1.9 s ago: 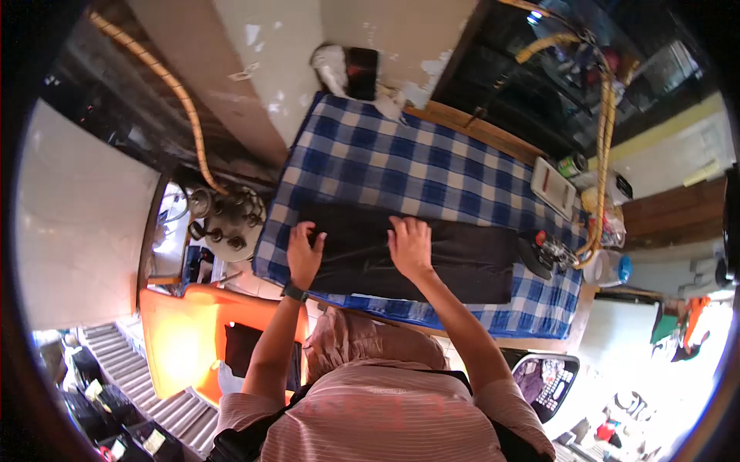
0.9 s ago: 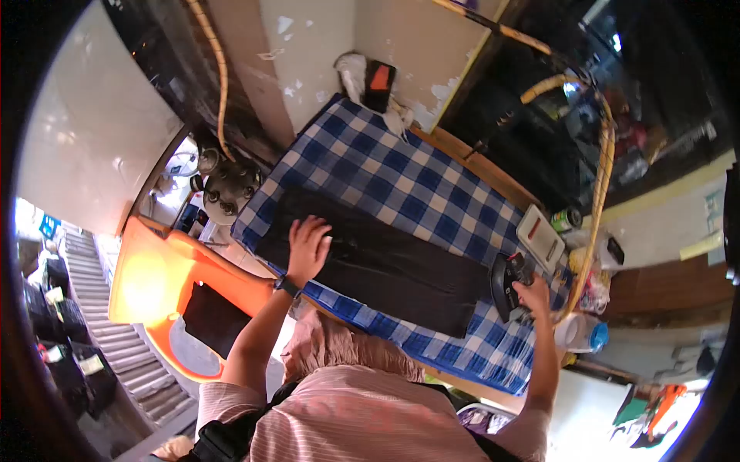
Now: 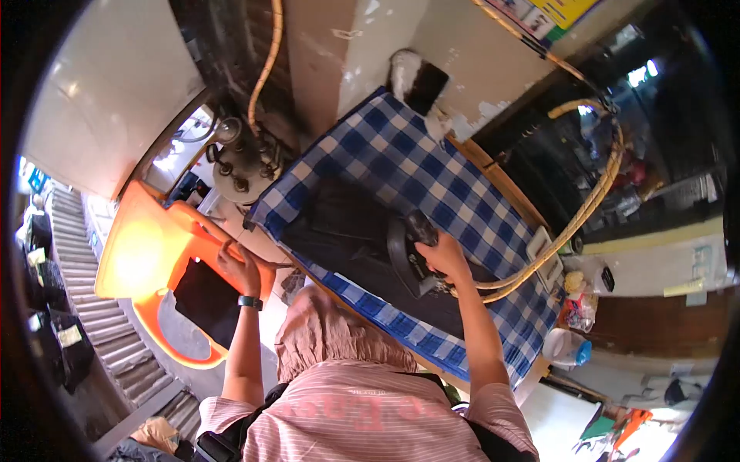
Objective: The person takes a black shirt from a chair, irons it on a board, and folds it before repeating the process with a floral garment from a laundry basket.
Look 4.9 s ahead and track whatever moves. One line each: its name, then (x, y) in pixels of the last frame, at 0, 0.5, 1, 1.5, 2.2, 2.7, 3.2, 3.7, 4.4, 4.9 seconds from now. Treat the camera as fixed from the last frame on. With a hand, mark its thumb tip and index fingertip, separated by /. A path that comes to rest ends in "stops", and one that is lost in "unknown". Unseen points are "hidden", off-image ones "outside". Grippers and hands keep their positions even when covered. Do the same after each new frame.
black shirt with printed graphic: (372, 252) (372, 252) (389, 248) (358, 239) (381, 237) (449, 287) (442, 296) (442, 296) (442, 296) (426, 313)
black steam iron: (414, 252) (520, 302) (516, 309) (516, 309) (516, 309) (516, 309) (516, 304) (438, 260) (508, 299) (512, 306)
left hand: (241, 241)/(230, 238) (384, 252)/(384, 232) (420, 286)/(418, 251) (319, 189)/(333, 185) (376, 240)/(376, 209) (402, 254)/(406, 264) (386, 297)/(374, 299) (387, 301)/(373, 300) (385, 299)/(376, 297) (378, 327)/(391, 312)
right hand: (420, 244)/(425, 238) (532, 293)/(541, 300) (489, 288)/(493, 290) (403, 236)/(414, 227) (412, 251)/(423, 248) (467, 343)/(474, 331) (524, 300)/(528, 298) (444, 259)/(457, 248) (520, 285)/(531, 293) (455, 328)/(471, 321)

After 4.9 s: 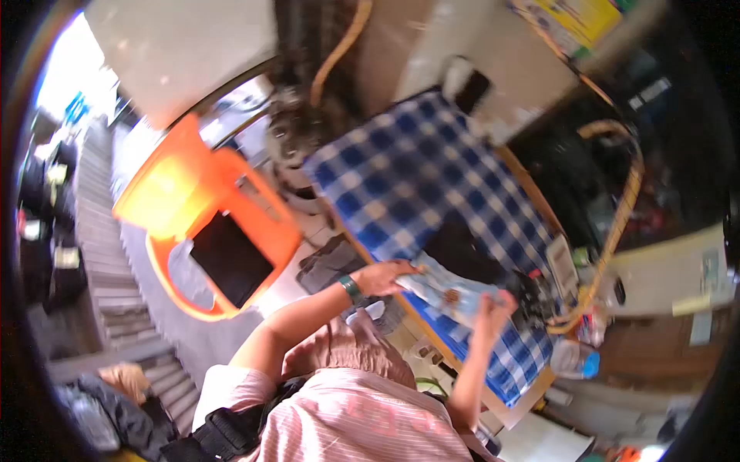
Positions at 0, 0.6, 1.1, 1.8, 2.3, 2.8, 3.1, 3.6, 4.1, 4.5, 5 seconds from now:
black shirt with printed graphic: (457, 271) (209, 253) (232, 255) stops
white floral garment: hidden hidden hidden (473, 444) (473, 444) (473, 444) (474, 446) (468, 444) (469, 444) (460, 422) (529, 338)
left hand: (406, 283)/(421, 268) (199, 282)/(198, 266) (244, 326)/(244, 320) (350, 317)/(351, 313) (396, 374)/(397, 371) (404, 357)/(403, 353) (391, 356)/(392, 352) (409, 385)/(412, 378) (474, 442)/(479, 436) (523, 452)/(518, 451) (578, 279)/(582, 274)
right hand: (481, 294)/(496, 290) (225, 236)/(226, 231) (315, 314)/(316, 306) unknown

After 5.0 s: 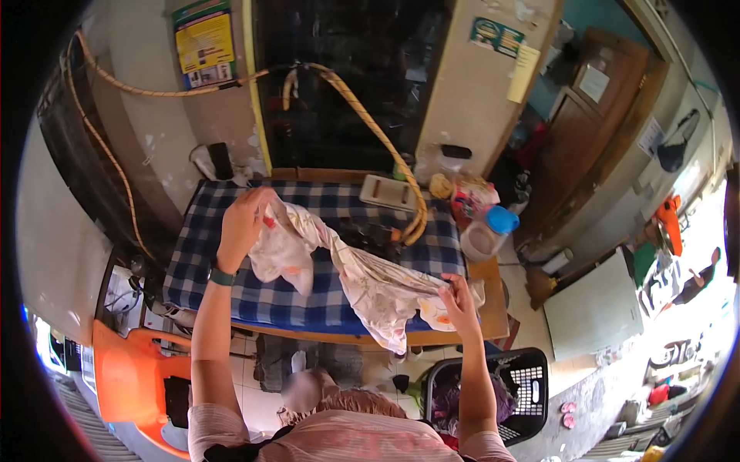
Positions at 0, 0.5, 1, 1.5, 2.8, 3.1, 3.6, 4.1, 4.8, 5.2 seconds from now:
white floral garment: (353, 268) (274, 269) (280, 274) (288, 230) (249, 266) (250, 290) (243, 258) (329, 264) (383, 287) (370, 309)
left hand: (266, 200)/(270, 193) (208, 227)/(207, 228) (272, 290)/(275, 278) (236, 192)/(234, 182) (175, 247)/(181, 239) (195, 279)/(184, 270) (214, 263)/(210, 247) (233, 299)/(245, 302) (274, 291)/(283, 297) (294, 277)/(316, 274)
right hand: (441, 285)/(445, 277) (340, 253)/(347, 244) (333, 311)/(337, 300) (336, 197)/(339, 199) (307, 244)/(317, 220) (270, 247)/(269, 229) (220, 263)/(220, 254) (307, 237)/(315, 223) (388, 274)/(404, 263) (411, 300)/(422, 293)

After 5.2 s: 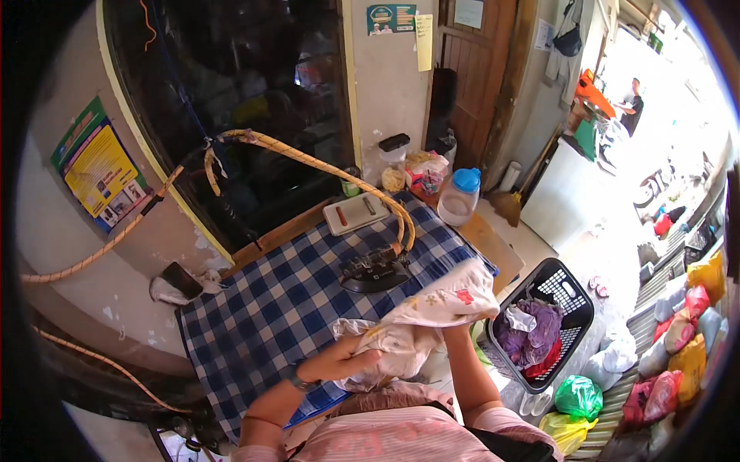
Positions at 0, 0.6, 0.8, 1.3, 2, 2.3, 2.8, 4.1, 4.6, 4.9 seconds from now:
white floral garment: (419, 323) (390, 326) (407, 328) (362, 302) (298, 340) (286, 340) (294, 340) (342, 336) stops
left hand: (378, 354)/(388, 337) (417, 383)/(429, 370) (404, 377)/(414, 371) (183, 272)/(176, 256) (267, 364)/(263, 360) (285, 357)/(273, 353) (254, 370)/(249, 370) (316, 335)/(306, 330) (330, 348)/(321, 345) (327, 342)/(320, 343)
right hand: (445, 293)/(448, 282) (368, 315)/(366, 290) (365, 308)/(365, 286) (494, 335)/(490, 291) (359, 279)/(364, 265) (371, 319)/(382, 304) (372, 293)/(371, 271) (479, 295)/(461, 281) (448, 430)/(405, 416) (460, 393)/(419, 368)

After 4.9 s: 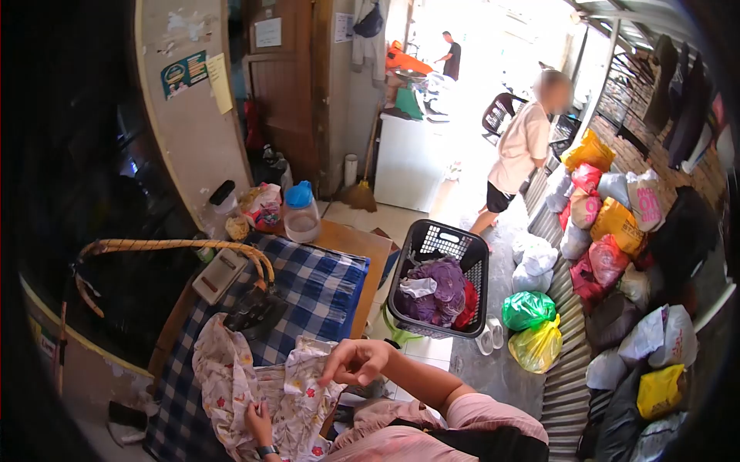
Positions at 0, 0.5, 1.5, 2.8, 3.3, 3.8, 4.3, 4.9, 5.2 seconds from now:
white floral garment: (268, 387) (271, 388) (263, 389) (248, 400) (258, 389) (256, 406) (246, 416) (246, 420) (241, 420)
left hand: (264, 402)/(259, 406) (264, 400)/(260, 405) (263, 407)/(259, 406) (215, 460)/(206, 461) (262, 435)/(245, 445) (282, 441)/(274, 443) (272, 437)/(270, 443) (269, 459)/(266, 461) (252, 460)/(259, 460)
right hand: (369, 387)/(318, 385) (481, 451)/outside (313, 404)/(285, 396) (215, 351)/(199, 347) (329, 427)/(329, 432) (290, 430)/(277, 426) (287, 429)/(274, 427) (281, 424)/(270, 420) (271, 453)/(263, 448)

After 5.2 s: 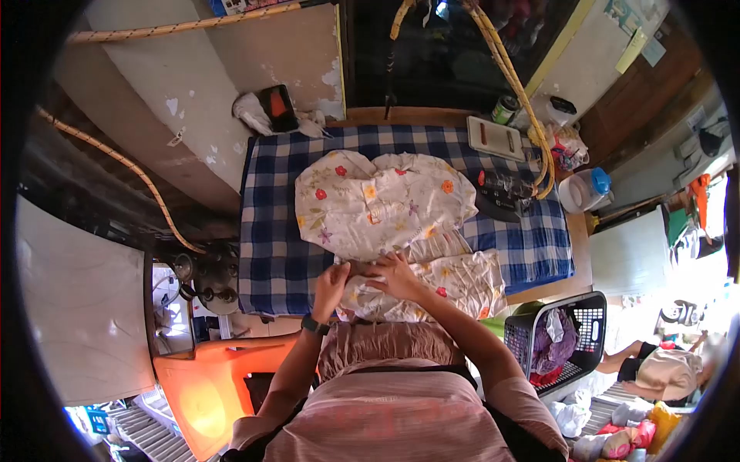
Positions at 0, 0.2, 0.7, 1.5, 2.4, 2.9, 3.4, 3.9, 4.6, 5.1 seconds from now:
white floral garment: (393, 234) (392, 233) (409, 237) (420, 244) (418, 244) (419, 244) (410, 239) stops
left hand: (350, 264)/(349, 270) (348, 251)/(355, 258) (350, 276)/(357, 267) (347, 255)/(351, 259) (355, 255)/(362, 257) (363, 270)/(363, 254) (337, 270)/(323, 253) (372, 262)/(368, 259) (372, 256)/(365, 259) (373, 255)/(369, 261)
right hand: (369, 279)/(370, 269) (367, 280)/(367, 273) (362, 265)/(363, 259) (363, 266)/(368, 261) (368, 259)/(368, 257) (366, 260)/(365, 261) (369, 272)/(371, 264) (379, 268)/(381, 267) stops

